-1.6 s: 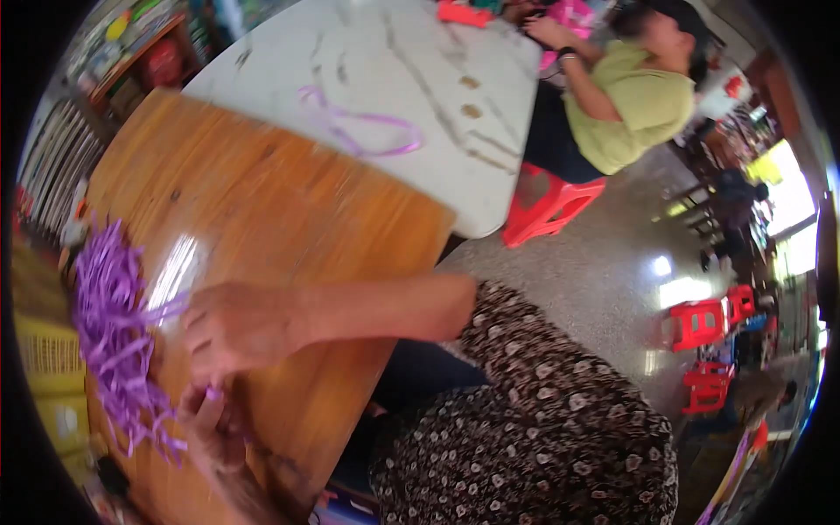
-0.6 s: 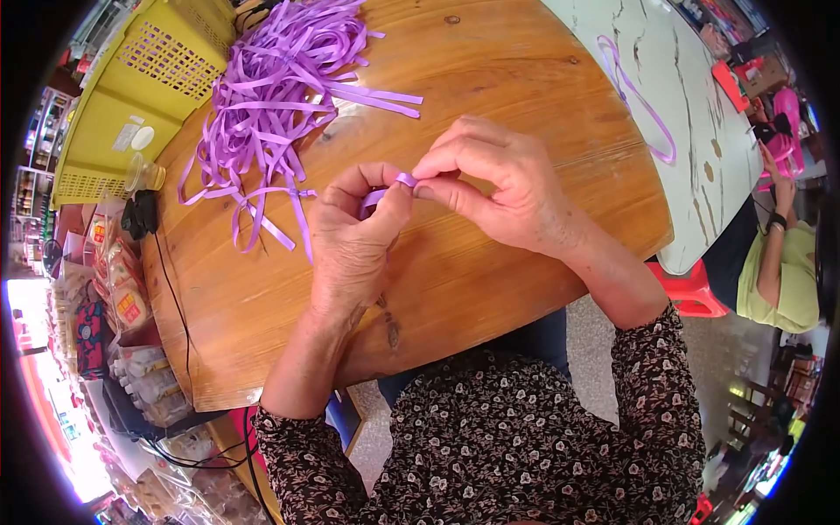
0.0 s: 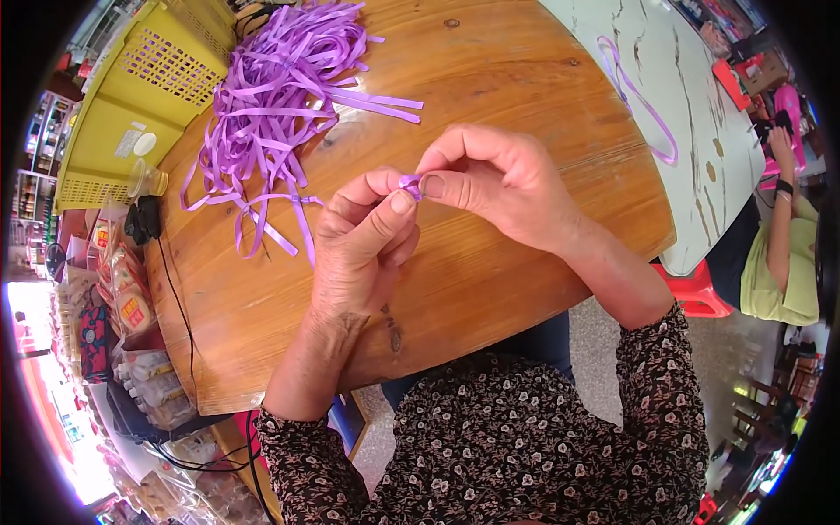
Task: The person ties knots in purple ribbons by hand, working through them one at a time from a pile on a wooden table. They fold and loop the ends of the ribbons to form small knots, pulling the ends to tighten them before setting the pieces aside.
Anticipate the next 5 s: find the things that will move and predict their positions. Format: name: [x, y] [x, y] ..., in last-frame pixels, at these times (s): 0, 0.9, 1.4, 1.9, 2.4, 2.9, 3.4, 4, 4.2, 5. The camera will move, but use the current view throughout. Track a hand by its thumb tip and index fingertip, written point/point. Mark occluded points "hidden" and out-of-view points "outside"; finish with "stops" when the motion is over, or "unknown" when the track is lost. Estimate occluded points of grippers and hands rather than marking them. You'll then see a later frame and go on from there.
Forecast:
purple ribbon: [409, 185] [426, 189] [420, 181] [422, 183] [423, 182] [392, 206] [401, 178] [403, 185] [405, 179] [376, 166]
left hand: [403, 194]/[408, 185] [413, 198]/[412, 183] [403, 193]/[399, 184] [408, 194]/[404, 189] [405, 195]/[401, 191] [394, 205]/[393, 195] [372, 192]/[369, 184] [386, 193]/[383, 188] [380, 187]/[377, 185] [373, 184]/[374, 175]
right hand: [428, 189]/[421, 175] [445, 181]/[445, 174] [448, 167]/[444, 159] [442, 182]/[435, 161] [443, 174]/[438, 155] [444, 209]/[436, 192] [460, 164]/[446, 108] [451, 184]/[433, 161] [453, 180]/[439, 163] [409, 191]/[392, 176]

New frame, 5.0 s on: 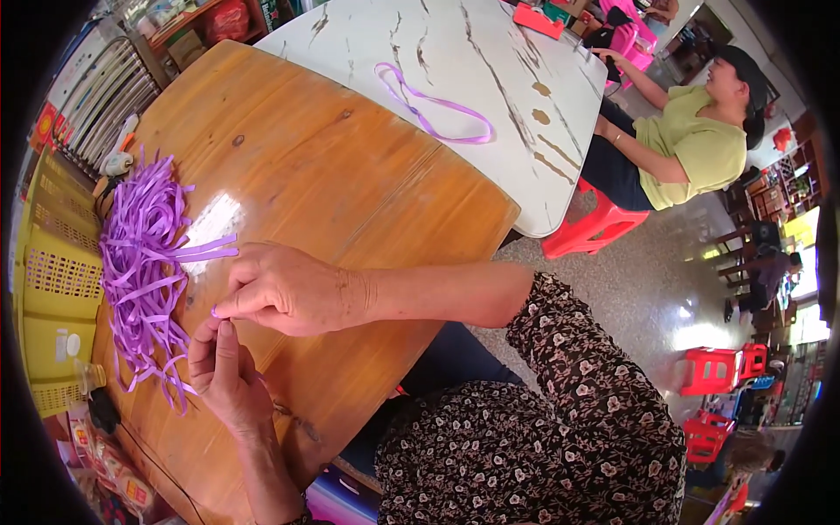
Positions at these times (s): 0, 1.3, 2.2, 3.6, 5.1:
purple ribbon: [215, 315] [241, 319] [242, 311] [237, 322] [245, 309]
left hand: [224, 327]/[221, 319] [239, 328]/[240, 320] [244, 318]/[246, 313] [240, 329]/[238, 321] [236, 330]/[234, 323]
right hand: [243, 324]/[224, 320] [261, 313]/[247, 311] [258, 308]/[241, 297] [252, 317]/[242, 312] [243, 301]/[216, 284]

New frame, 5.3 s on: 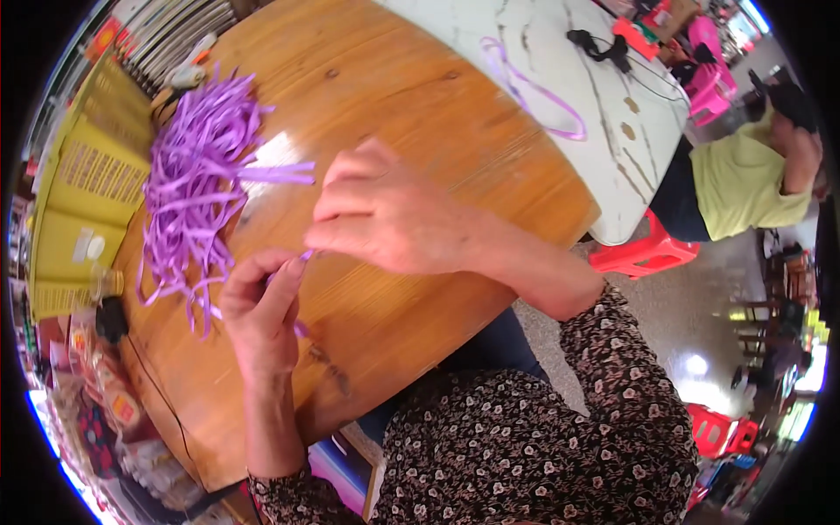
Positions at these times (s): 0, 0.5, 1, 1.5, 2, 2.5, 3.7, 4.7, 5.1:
purple ribbon: [307, 256] [296, 237] [308, 210] [300, 198] [267, 301] [281, 399] [244, 236] [281, 363] [288, 351]
left hand: [296, 263]/[294, 257] [280, 258]/[276, 252] [275, 272]/[272, 261] [251, 285]/[245, 278] [258, 311]/[257, 297] [240, 325]/[240, 313] [128, 401]/[127, 392] [231, 347]/[224, 323] [269, 341]/[261, 325]
right hand: [342, 247]/[317, 234] [337, 219]/[334, 210] [506, 37]/[488, 25] [519, 24]/[507, 16] [309, 321]/[260, 294] [277, 329]/[269, 320] [567, 52]/[554, 38] [283, 320]/[250, 302] [292, 334]/[258, 326]

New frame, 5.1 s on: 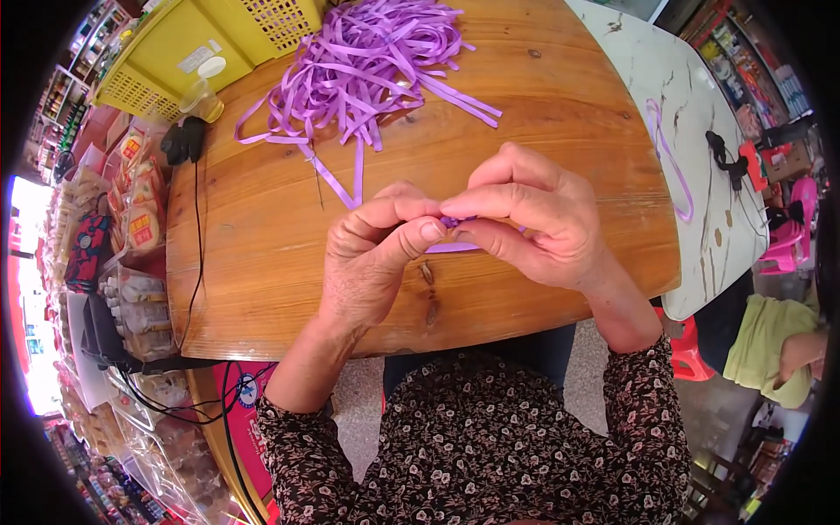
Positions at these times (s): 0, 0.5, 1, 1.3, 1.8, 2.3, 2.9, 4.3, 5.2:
left hand: [434, 229]/[438, 210] [444, 227]/[451, 216] [439, 230]/[442, 229] [441, 228]/[444, 211] [423, 218]/[427, 205] [427, 218]/[424, 199] [435, 226]/[433, 210] [441, 238]/[436, 229] [439, 236]/[436, 227]
right hand: [463, 234]/[452, 206] [466, 224]/[459, 204] [469, 225]/[462, 214] [465, 226]/[451, 211] [471, 221]/[462, 196] [472, 221]/[465, 195] [472, 217]/[468, 201] [470, 226]/[469, 214] [469, 228]/[465, 217]

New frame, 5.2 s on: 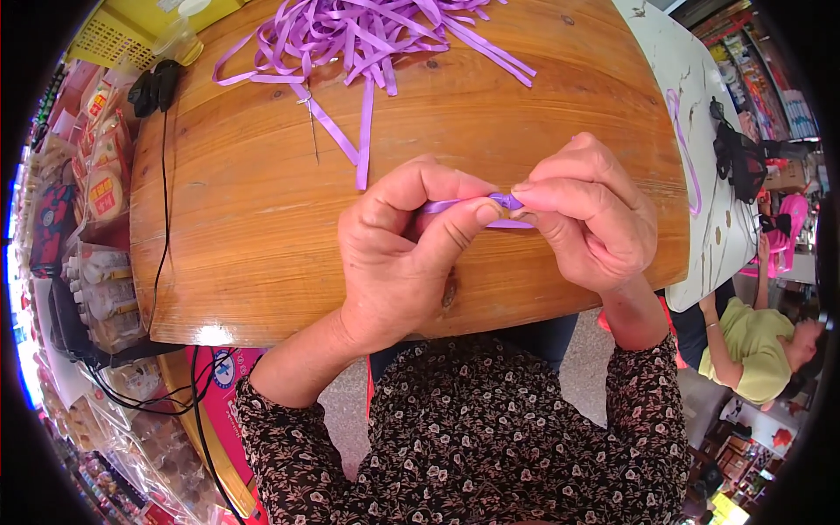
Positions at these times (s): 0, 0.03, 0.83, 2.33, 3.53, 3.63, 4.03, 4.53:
purple ribbon: [508, 223] [508, 223] [514, 229] [509, 224] [526, 237] [523, 236] [514, 235] [513, 233]
left hand: [485, 205]/[483, 194] [486, 209]/[483, 198] [485, 217]/[479, 206] [492, 228]/[487, 223] [491, 190]/[497, 167] [489, 194]/[495, 172] [486, 194]/[491, 177] [493, 216]/[490, 199]
right hand: [521, 200]/[526, 186] [520, 201]/[526, 186] [526, 211]/[540, 190] [510, 231]/[516, 221] [520, 199]/[519, 164] [516, 197]/[510, 160] [516, 201]/[504, 161] [512, 221]/[522, 204]

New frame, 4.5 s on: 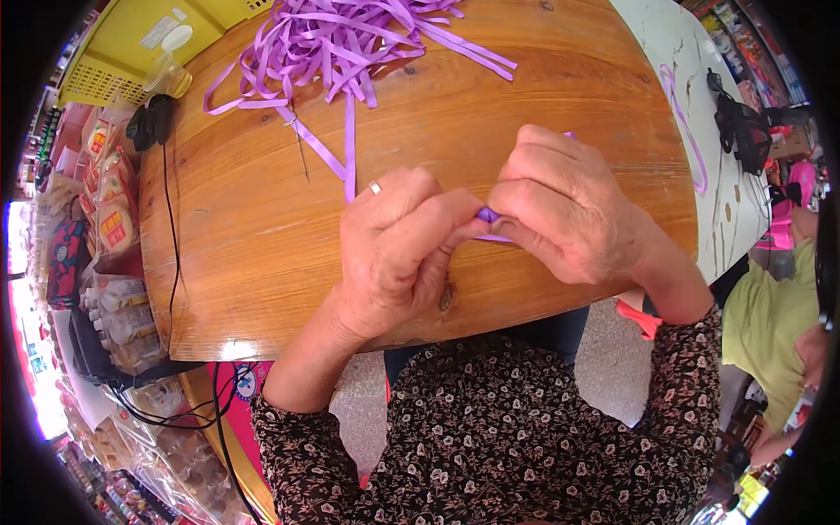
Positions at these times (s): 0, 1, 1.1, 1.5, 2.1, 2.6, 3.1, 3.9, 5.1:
purple ribbon: [491, 236] [507, 253] [508, 253] [470, 233] [692, 138] [702, 148] stops
purple ribbon: hidden hidden hidden hidden hidden hidden [346, 81] [636, 8] [528, 159]
left hand: [477, 219]/[470, 202] [487, 229]/[479, 210] [486, 229]/[476, 208] [491, 218]/[486, 183] [419, 172]/[425, 151] [329, 135]/[332, 131] [189, 161]/[208, 152] [386, 116]/[320, 70] [465, 115]/[468, 109]
right hand: [497, 221]/[503, 204] [503, 238]/[490, 176] [504, 231]/[494, 159] [522, 202]/[512, 183] [778, 124]/[775, 113] [566, 92]/[561, 72] [358, 78]/[350, 70] outside [566, 81]/[565, 69]

